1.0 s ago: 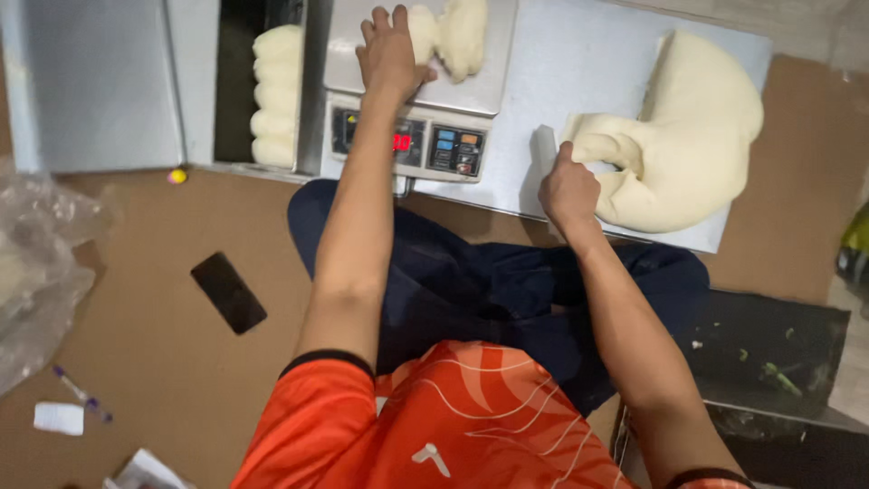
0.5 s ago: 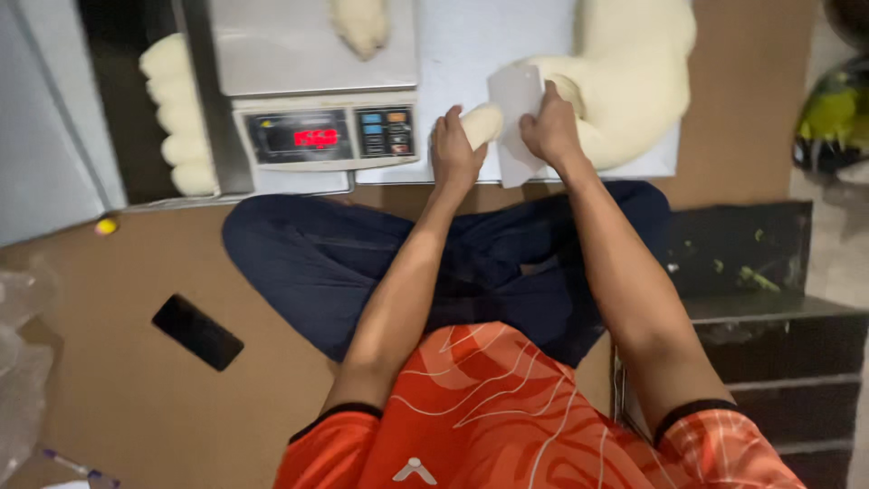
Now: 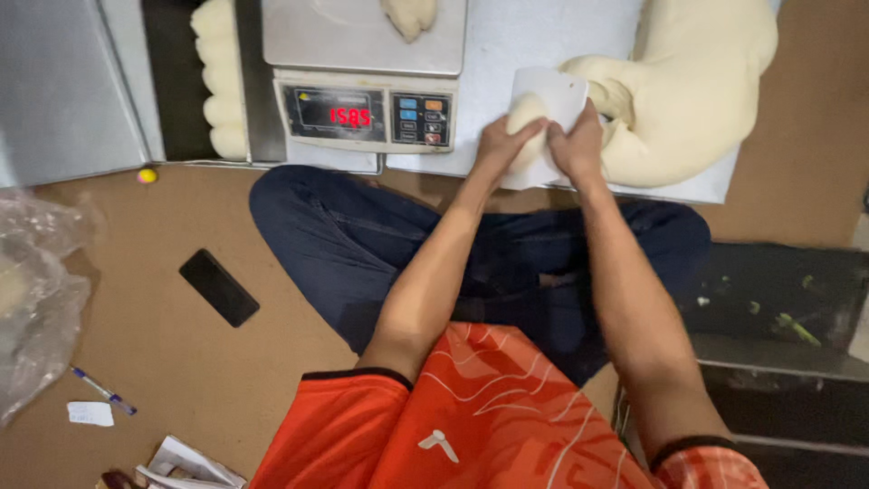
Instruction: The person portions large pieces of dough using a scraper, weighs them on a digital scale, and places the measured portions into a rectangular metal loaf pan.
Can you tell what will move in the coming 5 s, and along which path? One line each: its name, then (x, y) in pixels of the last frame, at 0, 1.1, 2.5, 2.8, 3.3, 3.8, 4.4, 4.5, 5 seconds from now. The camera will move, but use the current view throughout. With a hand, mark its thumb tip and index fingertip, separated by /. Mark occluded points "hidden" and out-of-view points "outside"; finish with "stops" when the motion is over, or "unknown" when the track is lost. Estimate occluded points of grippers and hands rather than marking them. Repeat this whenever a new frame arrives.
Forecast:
white plastic dough scraper: (550, 115) (543, 121) (433, 104) (433, 104) (433, 104) (433, 104) (433, 104) (433, 104) (514, 130)
small dough portion: (525, 125) (513, 132) hidden (216, 22) (217, 45) (214, 45) (215, 30) (215, 27) (215, 14)
left hand: (548, 125)/(527, 123) (525, 158)/(505, 125) (261, 1)/outside (272, 31)/(263, 28) (137, 70)/(139, 53) (147, 99)/(151, 94) (187, 115)/(183, 108) (180, 115)/(178, 105) (380, 126)/(375, 102)
right hand: (551, 124)/(577, 99) (548, 124)/(583, 100) outside outside/(200, 10) (182, 28)/(210, 36) (193, 33)/(225, 18) (203, 37)/outside (189, 40)/outside (511, 161)/(570, 130)

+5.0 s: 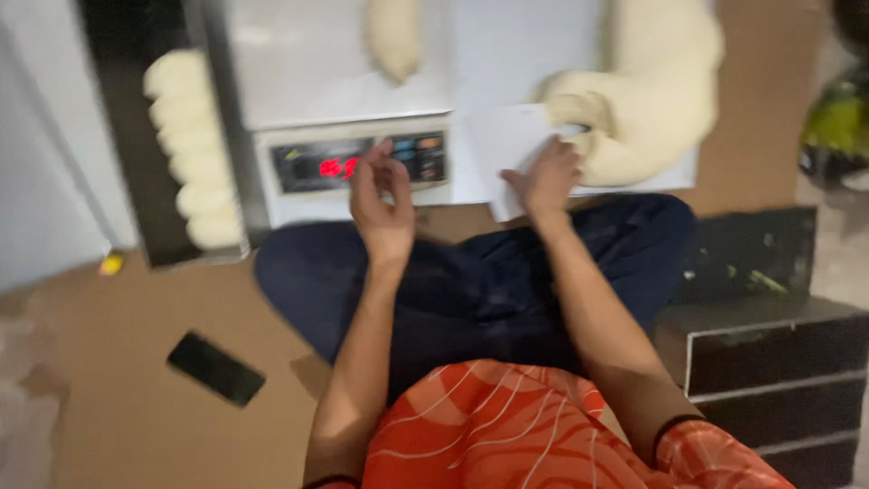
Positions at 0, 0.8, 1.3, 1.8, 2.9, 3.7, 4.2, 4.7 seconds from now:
white plastic dough scraper: (513, 152) (588, 72) (536, 107) (509, 152) (558, 103) (403, 183) (403, 183) hidden
oblong dough portion: (395, 35) (395, 35) (395, 35) (395, 35) (533, 95) (336, 190) (161, 39) hidden
rounded dough portion: hidden (533, 114) (520, 154) (303, 63) (326, 45) stops
left hand: (394, 174)/(388, 152) (535, 102)/(510, 91) (535, 155)/(503, 128) outside (544, 88)/(530, 86) (193, 109)/(179, 96) (227, 109)/(193, 87) outside
right hand: (505, 178)/(558, 141) (586, 98)/(596, 69) (536, 129)/(561, 99) (525, 171)/(525, 138) (535, 125)/(563, 102) (324, 153)/(303, 154) (139, 44)/(134, 22) (180, 85)/(188, 80)

